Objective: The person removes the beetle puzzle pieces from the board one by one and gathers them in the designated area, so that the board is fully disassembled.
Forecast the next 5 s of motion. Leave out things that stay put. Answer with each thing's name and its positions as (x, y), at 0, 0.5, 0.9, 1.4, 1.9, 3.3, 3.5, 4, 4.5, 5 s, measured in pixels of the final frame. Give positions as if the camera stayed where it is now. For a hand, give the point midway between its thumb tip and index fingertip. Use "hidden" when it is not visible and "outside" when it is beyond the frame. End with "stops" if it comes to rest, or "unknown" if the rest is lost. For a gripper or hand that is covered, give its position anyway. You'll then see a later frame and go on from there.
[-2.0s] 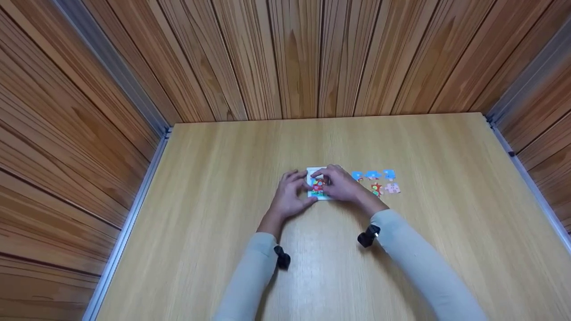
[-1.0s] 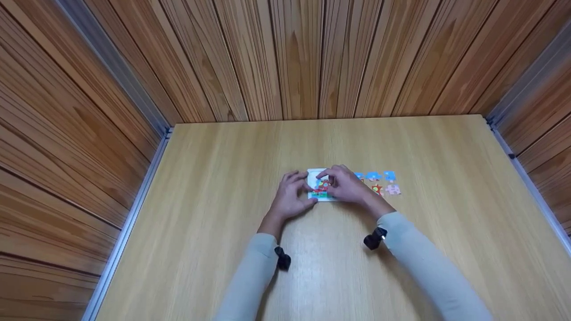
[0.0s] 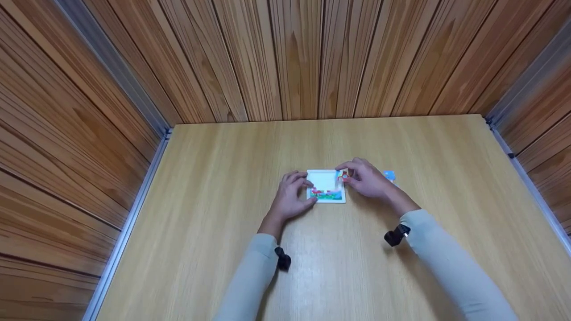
blue, orange and red puzzle piece: (343, 176) (355, 174) (361, 180) (363, 191) (361, 194) (355, 192) hidden hidden hidden hidden
right hand: (345, 175) (357, 174) (363, 181) (367, 191) (364, 194) (356, 190) (351, 190) (337, 194) (333, 196) (333, 196)

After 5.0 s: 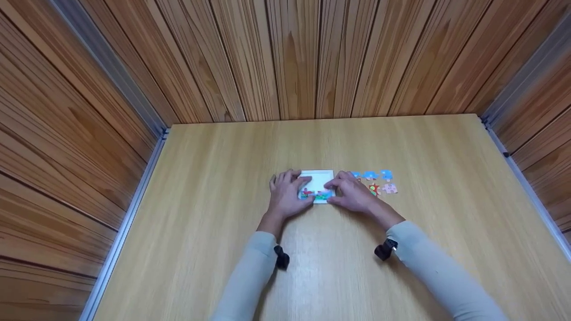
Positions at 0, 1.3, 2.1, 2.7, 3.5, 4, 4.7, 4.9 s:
blue and green corner puzzle piece: (327, 194) (322, 192) (322, 191) (324, 190) (344, 188) (358, 187) (380, 190) (386, 192)
right hand: (330, 195) (324, 193) (326, 192) (328, 191) (348, 188) (362, 188) (386, 190) (390, 193)

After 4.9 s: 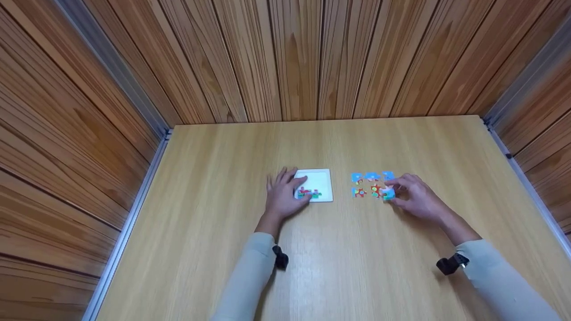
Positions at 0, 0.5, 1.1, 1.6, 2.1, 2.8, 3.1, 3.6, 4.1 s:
blue and green corner puzzle piece: (388, 193) (396, 200) (398, 204) stops
right hand: (392, 194) (399, 201) (402, 205) (400, 204) (389, 197) (363, 191) (353, 190) (335, 189) (322, 193)

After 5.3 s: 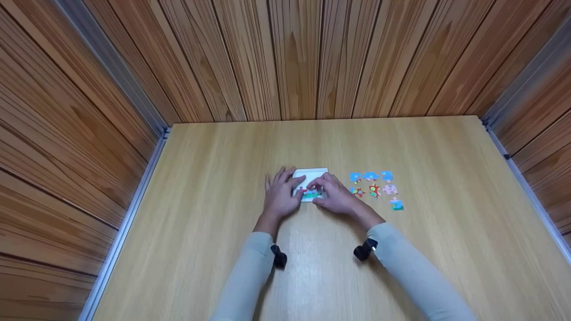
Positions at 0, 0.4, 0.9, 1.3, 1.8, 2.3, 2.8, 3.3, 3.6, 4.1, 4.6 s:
green and pink edge puzzle piece: (311, 194) (311, 193) (312, 193) (313, 193) (320, 192) (331, 190) (347, 184) (363, 181) (371, 183) (378, 192) (380, 202)
right hand: (315, 196) (315, 196) (315, 196) (316, 196) (322, 195) (332, 192) (349, 186) (365, 184) (373, 185) (382, 194) (384, 204)

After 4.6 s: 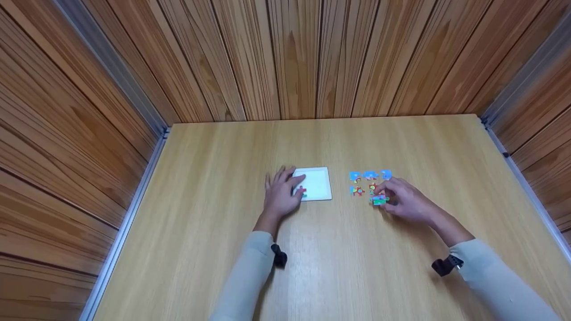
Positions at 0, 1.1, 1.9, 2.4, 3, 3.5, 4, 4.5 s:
right hand: (384, 203) (383, 209) (375, 203) (357, 199) (331, 192) (316, 192) (312, 194) (312, 197)

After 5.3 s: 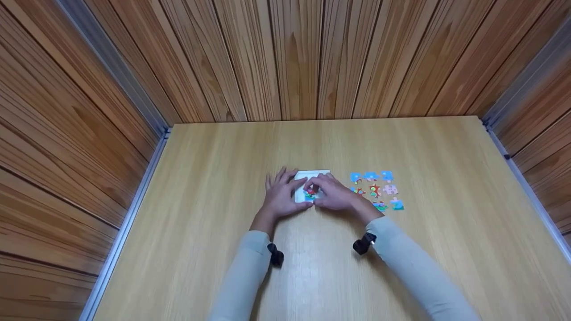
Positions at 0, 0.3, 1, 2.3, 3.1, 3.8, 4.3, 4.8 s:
red and teal corner puzzle piece: (310, 193) (313, 193) (318, 192) (349, 189) (361, 205) stops
right hand: (315, 196) (316, 196) (323, 192) (352, 187) (366, 204) (364, 208) (369, 198) (377, 190)

